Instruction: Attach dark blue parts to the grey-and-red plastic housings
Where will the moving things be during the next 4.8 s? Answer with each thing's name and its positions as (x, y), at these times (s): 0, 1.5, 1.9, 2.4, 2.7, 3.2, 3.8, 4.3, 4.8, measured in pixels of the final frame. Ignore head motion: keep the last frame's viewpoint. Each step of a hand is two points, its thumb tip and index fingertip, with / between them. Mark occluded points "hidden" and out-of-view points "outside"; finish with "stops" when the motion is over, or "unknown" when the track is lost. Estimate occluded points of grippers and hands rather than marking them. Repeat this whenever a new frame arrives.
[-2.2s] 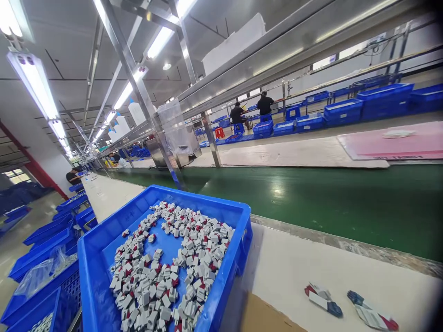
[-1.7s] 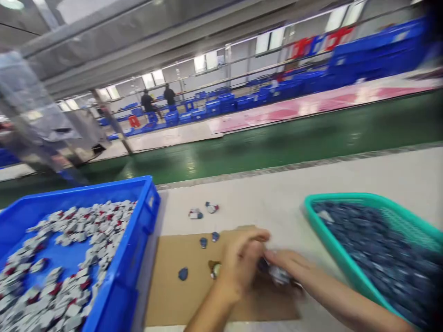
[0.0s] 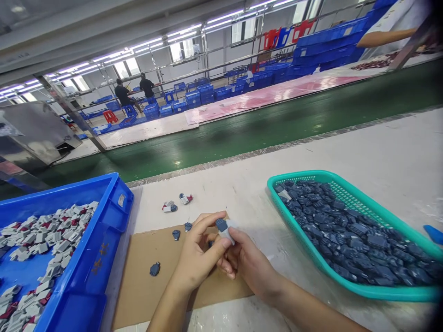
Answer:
bunch of grey-and-red plastic housings: (226, 234) (232, 222) (235, 220) (239, 226) (267, 204) (259, 212) (235, 230) (202, 249) (149, 275)
dark blue plastic part: (221, 224) (209, 221) (211, 224) (222, 223) (228, 223) (239, 222) (232, 227) (226, 231) (214, 229)
left hand: (228, 239)/(224, 218) (216, 228)/(209, 212) (214, 229)/(215, 213) (224, 239)/(226, 214) (235, 248)/(231, 235) (234, 271)/(240, 271) (234, 245)/(224, 219) (219, 256)/(204, 232) (147, 281)/(150, 255)
right hand: (227, 225)/(223, 260) (237, 213)/(223, 242) (238, 213)/(223, 239) (222, 228)/(232, 248) (243, 204)/(257, 231) (240, 206)/(246, 232) (224, 222)/(232, 233) (219, 231)/(219, 231) (212, 234)/(211, 226)

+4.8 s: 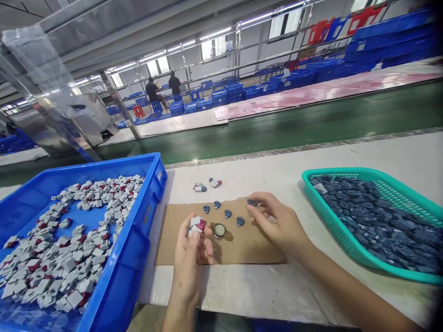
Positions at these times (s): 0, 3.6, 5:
bunch of grey-and-red plastic housings: (197, 226) (202, 241) (191, 238)
dark blue plastic part: (253, 202) (236, 216) (236, 216)
left hand: (198, 227)/(195, 215) (213, 244)/(205, 226) (198, 236)/(195, 228)

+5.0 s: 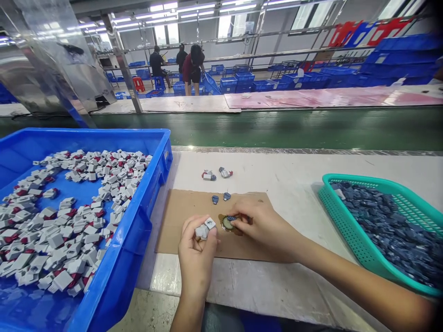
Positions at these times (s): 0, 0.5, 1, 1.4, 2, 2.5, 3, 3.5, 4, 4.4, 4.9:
bunch of grey-and-red plastic housings: (205, 229) (206, 229) (213, 233) (218, 232) (223, 241) (225, 243) (227, 245) (224, 239) (230, 237) (241, 236) (248, 229)
dark blue plastic part: (231, 219) (228, 222) (231, 224) (231, 224) (242, 233) (242, 239) (243, 240) (238, 236) (239, 229) (248, 229) (253, 225)
left hand: (214, 228)/(209, 218) (213, 226)/(210, 218) (224, 231)/(220, 221) (228, 234)/(220, 225) (238, 245)/(230, 235) (239, 247)/(232, 238) (242, 252)/(233, 240) (239, 246)/(231, 239) (241, 239)/(242, 235) (247, 237)/(248, 231) (255, 230)/(254, 226)
right hand: (234, 219)/(230, 221) (230, 223)/(230, 221) (233, 227)/(235, 226) (236, 226)/(236, 224) (244, 240)/(241, 232) (249, 244)/(246, 239) (246, 248)/(242, 240) (240, 243)/(235, 231) (231, 243)/(228, 216) (243, 239)/(244, 226) (245, 237)/(243, 212)

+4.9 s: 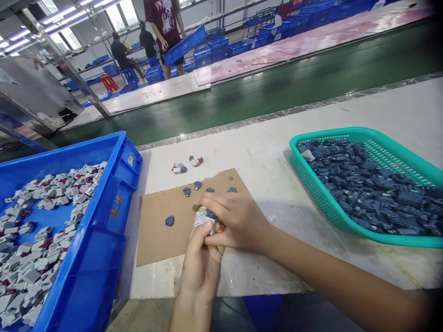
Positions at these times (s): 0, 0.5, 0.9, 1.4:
dark blue plastic part: (210, 214) (211, 218) (211, 214) (200, 210)
right hand: (205, 227)/(199, 203) (202, 226)/(198, 206) (198, 231)/(197, 194) (207, 228)/(190, 202)

